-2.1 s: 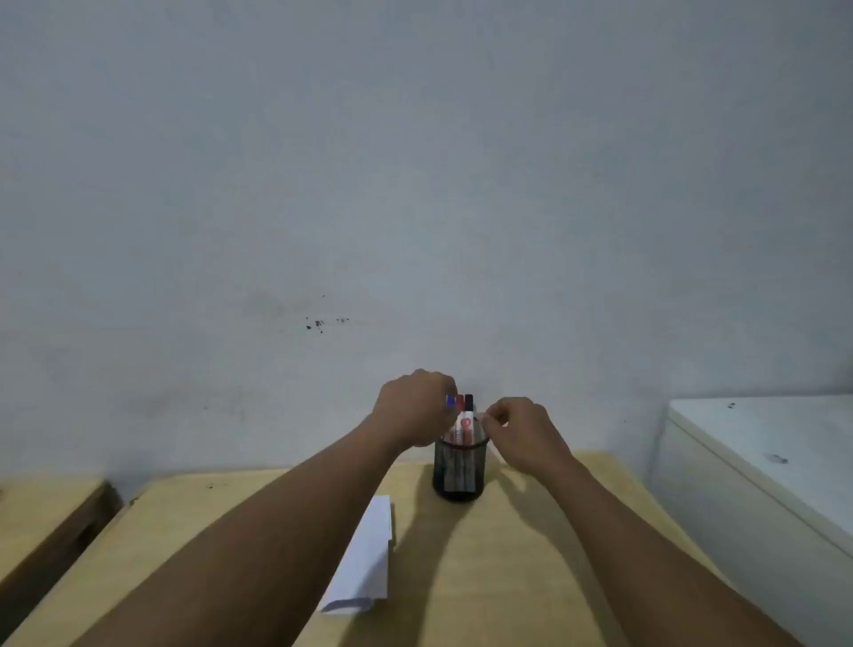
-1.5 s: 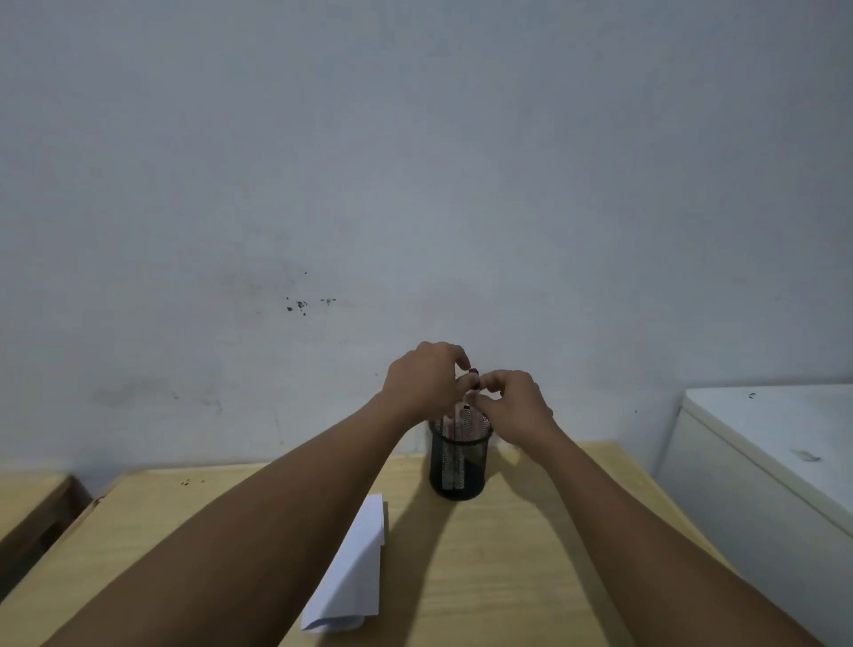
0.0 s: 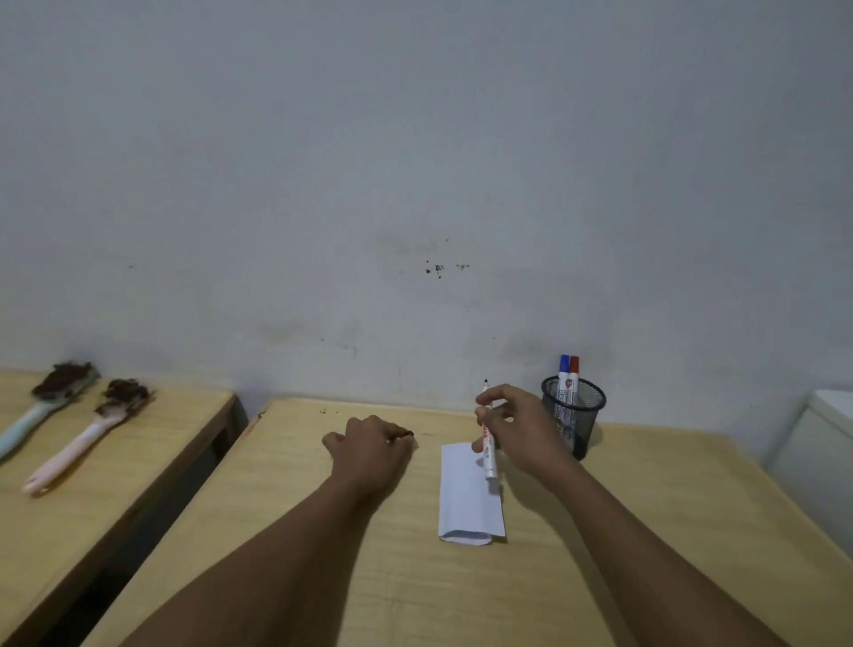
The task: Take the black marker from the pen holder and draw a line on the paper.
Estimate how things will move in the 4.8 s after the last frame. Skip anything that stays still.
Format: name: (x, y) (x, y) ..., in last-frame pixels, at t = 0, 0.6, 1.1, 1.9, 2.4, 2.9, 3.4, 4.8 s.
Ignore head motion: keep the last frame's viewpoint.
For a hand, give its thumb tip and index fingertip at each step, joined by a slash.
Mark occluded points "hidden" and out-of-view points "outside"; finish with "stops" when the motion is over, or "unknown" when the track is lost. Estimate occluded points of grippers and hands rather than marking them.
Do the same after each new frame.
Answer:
black whiteboard marker: (489, 444) (480, 396) (482, 413) (478, 417) (526, 399) (565, 362) (666, 317) (585, 401)
black marker cap: (407, 434) (407, 439) (407, 439) (407, 439) (407, 439) (458, 377) (576, 360) (591, 366)
left hand: (407, 431)/(411, 438) (458, 495)/(458, 458) (448, 514)/(450, 462) (449, 516)/(449, 464) (418, 446)/(409, 427) (464, 383)/(469, 371) (580, 375)/(585, 357) (587, 353)/(588, 337)
right hand: (479, 408)/(477, 405) (455, 403)/(459, 409) (453, 420)/(456, 425) (450, 424)/(454, 428) (493, 396)/(498, 404) (531, 359)/(523, 374) (622, 316)/(598, 349) (589, 372)/(589, 349)

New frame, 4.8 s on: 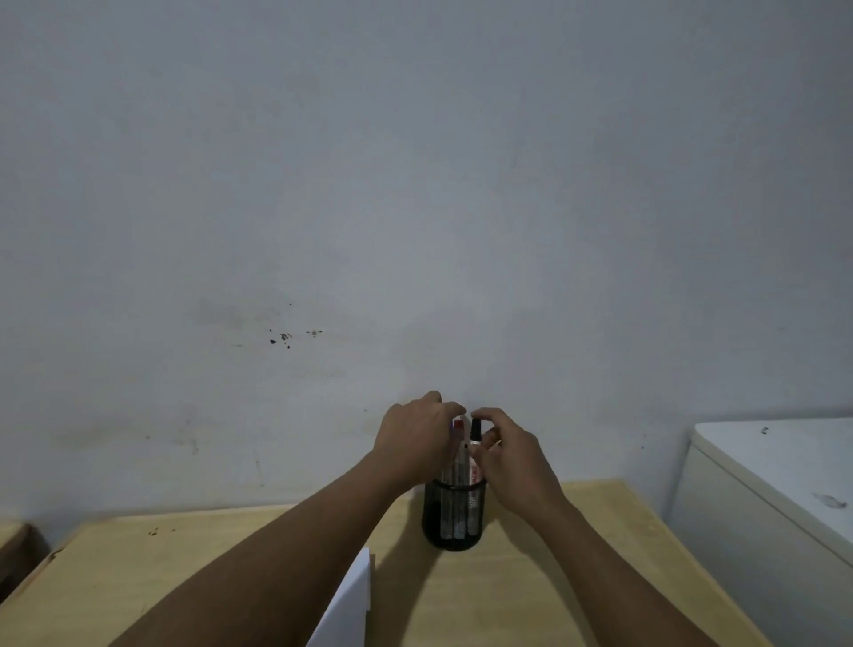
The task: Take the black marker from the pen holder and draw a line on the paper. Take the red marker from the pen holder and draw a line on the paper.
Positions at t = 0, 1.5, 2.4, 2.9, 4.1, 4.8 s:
black whiteboard marker: (475, 470) hidden (457, 474) stops
red whiteboard marker: (461, 474) (389, 390) (369, 507) (356, 508) (361, 521) (411, 500)
black marker cap: (476, 428) hidden (455, 428) stops
red marker cap: hidden (289, 384) (250, 566) hidden (249, 579) (248, 577)
left hand: (465, 417)/(467, 397) (285, 375)/(297, 382) (244, 553)/(246, 529) (285, 630)/(290, 587) outside/(306, 599) (246, 579)/(254, 548)
right hand: (471, 438)/(470, 411) (328, 375)/(327, 375) (321, 515)/(323, 525) (303, 524)/(309, 532) (311, 538)/(316, 553) (364, 490)/(359, 511)

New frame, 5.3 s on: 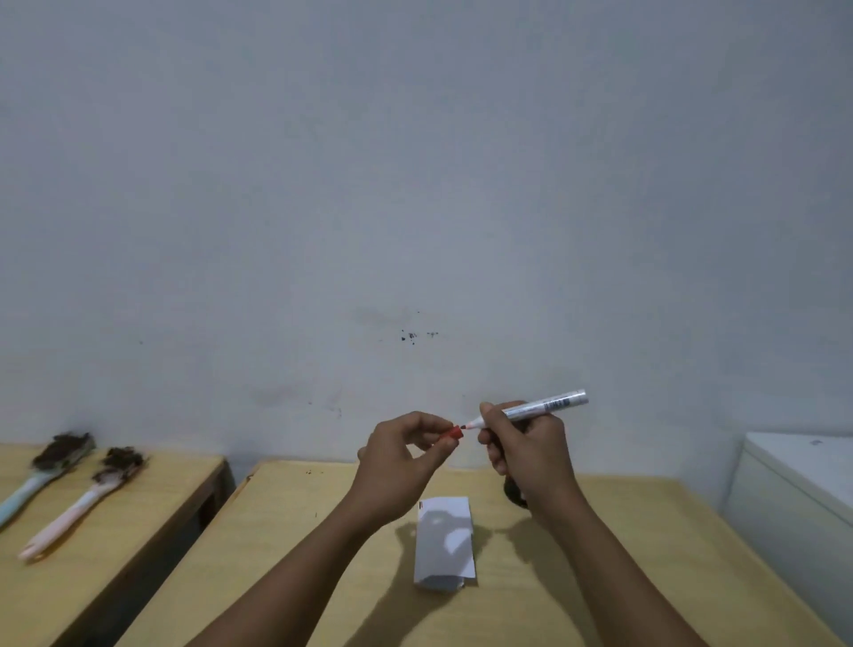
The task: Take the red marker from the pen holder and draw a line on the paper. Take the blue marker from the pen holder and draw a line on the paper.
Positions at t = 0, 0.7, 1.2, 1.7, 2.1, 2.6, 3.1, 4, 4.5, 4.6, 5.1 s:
red whiteboard marker: (525, 411) (572, 389) (555, 411) (544, 448) (534, 447) stops
blue whiteboard marker: (526, 447) (526, 447) (526, 447) (527, 446) (510, 379) (493, 372) (501, 388) (488, 461) (457, 469) stops
red marker cap: (452, 435) (553, 386) (555, 381) (543, 416) hidden hidden hidden (530, 414) stops
blue marker cap: (526, 416) (526, 416) (526, 416) (526, 416) (489, 351) (428, 356) (440, 383) (385, 494) stops
left hand: (461, 433)/(456, 429) (565, 377)/(558, 364) (527, 400)/(516, 393) (526, 422)/(519, 409) (501, 350)/(497, 345) (442, 347)/(442, 355) (440, 367)/(447, 378) (389, 492)/(387, 497) (426, 542)/(431, 513) (423, 545)/(429, 516) (425, 561)/(427, 513)
right hand: (486, 404)/(481, 427) (559, 395)/(563, 380) (550, 400)/(559, 363) (544, 425)/(539, 400) (525, 390)/(528, 388) (490, 374)/(493, 367) (469, 377)/(467, 379) (460, 462)/(462, 462) (425, 474)/(429, 483) (429, 479)/(433, 494) (429, 478)/(432, 500)

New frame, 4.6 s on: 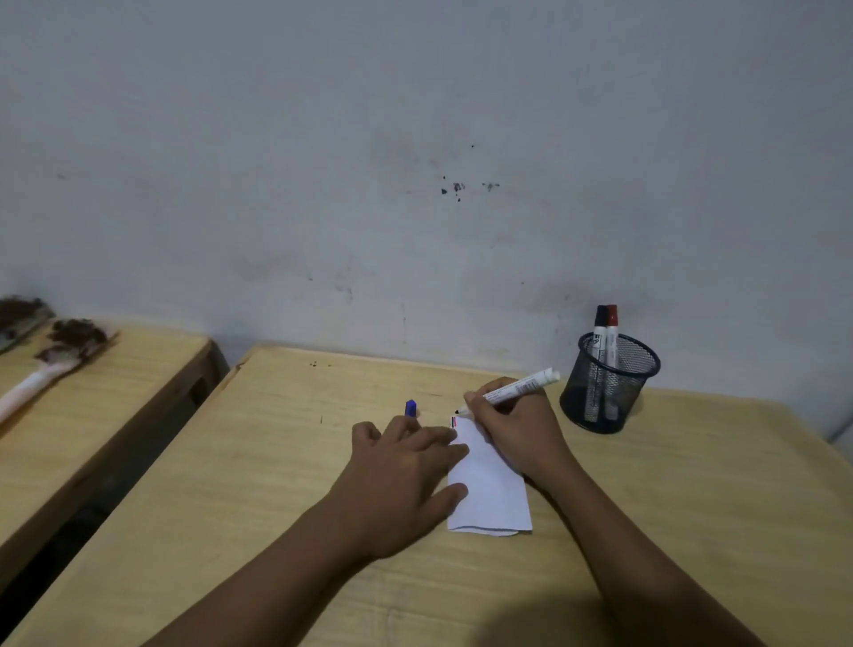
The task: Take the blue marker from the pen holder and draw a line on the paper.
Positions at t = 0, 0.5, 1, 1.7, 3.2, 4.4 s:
blue whiteboard marker: (509, 391) (508, 388) (506, 388) (569, 375) outside (631, 358)
blue marker cap: (411, 408) (411, 408) (411, 408) (411, 408) (748, 211) (629, 318)
left hand: (461, 482)/(468, 441) (463, 501)/(465, 436) (465, 499)/(464, 435) (432, 412)/(425, 379) outside/(817, 148) (649, 363)/(618, 324)
right hand: (469, 392)/(473, 412) (467, 390)/(471, 416) (465, 391)/(468, 419) (518, 358)/(518, 374) (762, 230)/(781, 186) (639, 318)/(646, 284)

